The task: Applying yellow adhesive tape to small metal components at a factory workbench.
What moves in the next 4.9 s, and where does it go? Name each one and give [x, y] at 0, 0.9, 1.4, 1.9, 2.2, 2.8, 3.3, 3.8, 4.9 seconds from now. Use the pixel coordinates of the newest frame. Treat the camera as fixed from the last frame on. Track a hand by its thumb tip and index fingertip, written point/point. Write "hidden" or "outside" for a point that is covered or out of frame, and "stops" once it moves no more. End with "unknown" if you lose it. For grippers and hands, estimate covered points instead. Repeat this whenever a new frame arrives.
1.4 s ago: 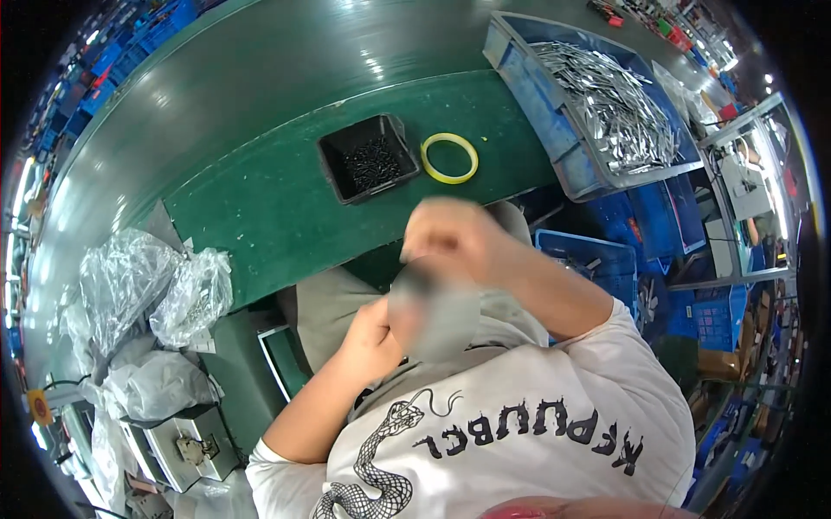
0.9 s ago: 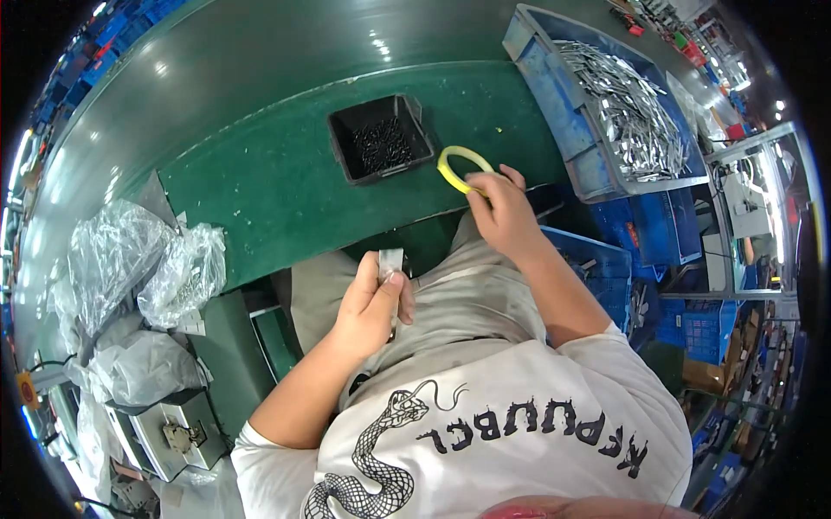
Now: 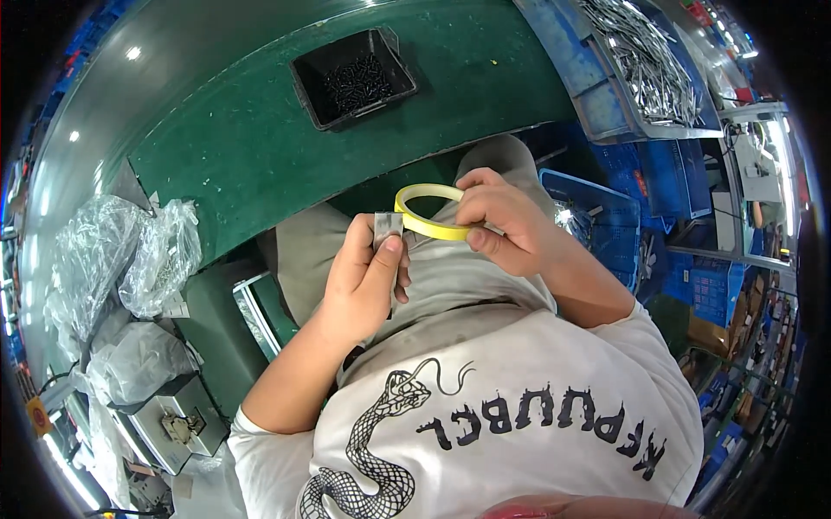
yellow tape roll: [435, 211] [421, 215] [413, 208] [423, 193] [425, 199] [423, 203] [429, 194] [431, 194] [432, 50]
flat metal strip with holes: [387, 231] [378, 235] [381, 269] [360, 229] [367, 230] [367, 229] [370, 228] [374, 232] [386, 113]
left hand: [395, 238]/[401, 235] [391, 231]/[394, 243] [370, 225]/[387, 257] [375, 228]/[376, 212] [378, 230]/[382, 220] [374, 236]/[367, 219] [365, 221]/[371, 216] [365, 221]/[373, 218] [375, 37]/[377, 59]
right hand: [466, 241]/[462, 228] [451, 244]/[448, 231] [438, 245]/[434, 232] [430, 235]/[408, 205] [437, 236]/[408, 220] [437, 240]/[404, 225] [442, 233]/[409, 214] [444, 231]/[411, 211] [427, 43]/[404, 40]

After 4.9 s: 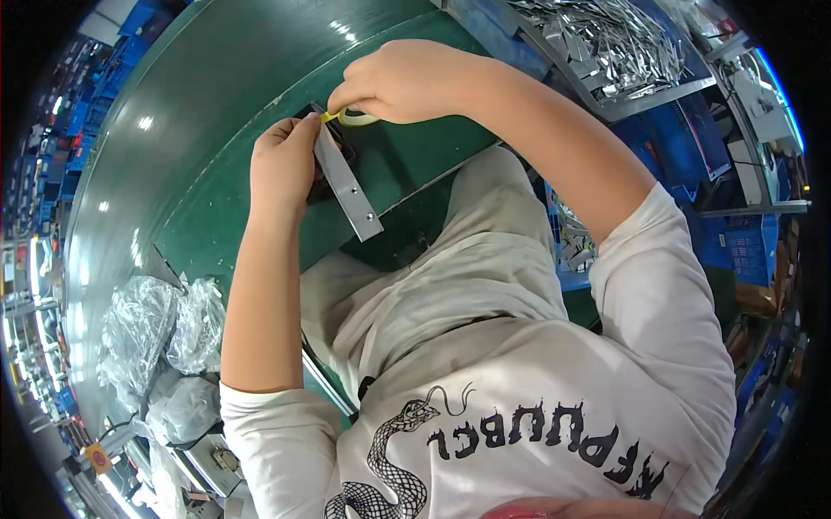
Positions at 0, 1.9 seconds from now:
yellow tape roll: [356, 115] [418, 111]
flat metal strip with holes: [344, 179] [435, 274]
left hand: [313, 113]/[323, 131] [425, 264]/[428, 225]
right hand: [354, 107]/[337, 108] [420, 293]/[403, 278]

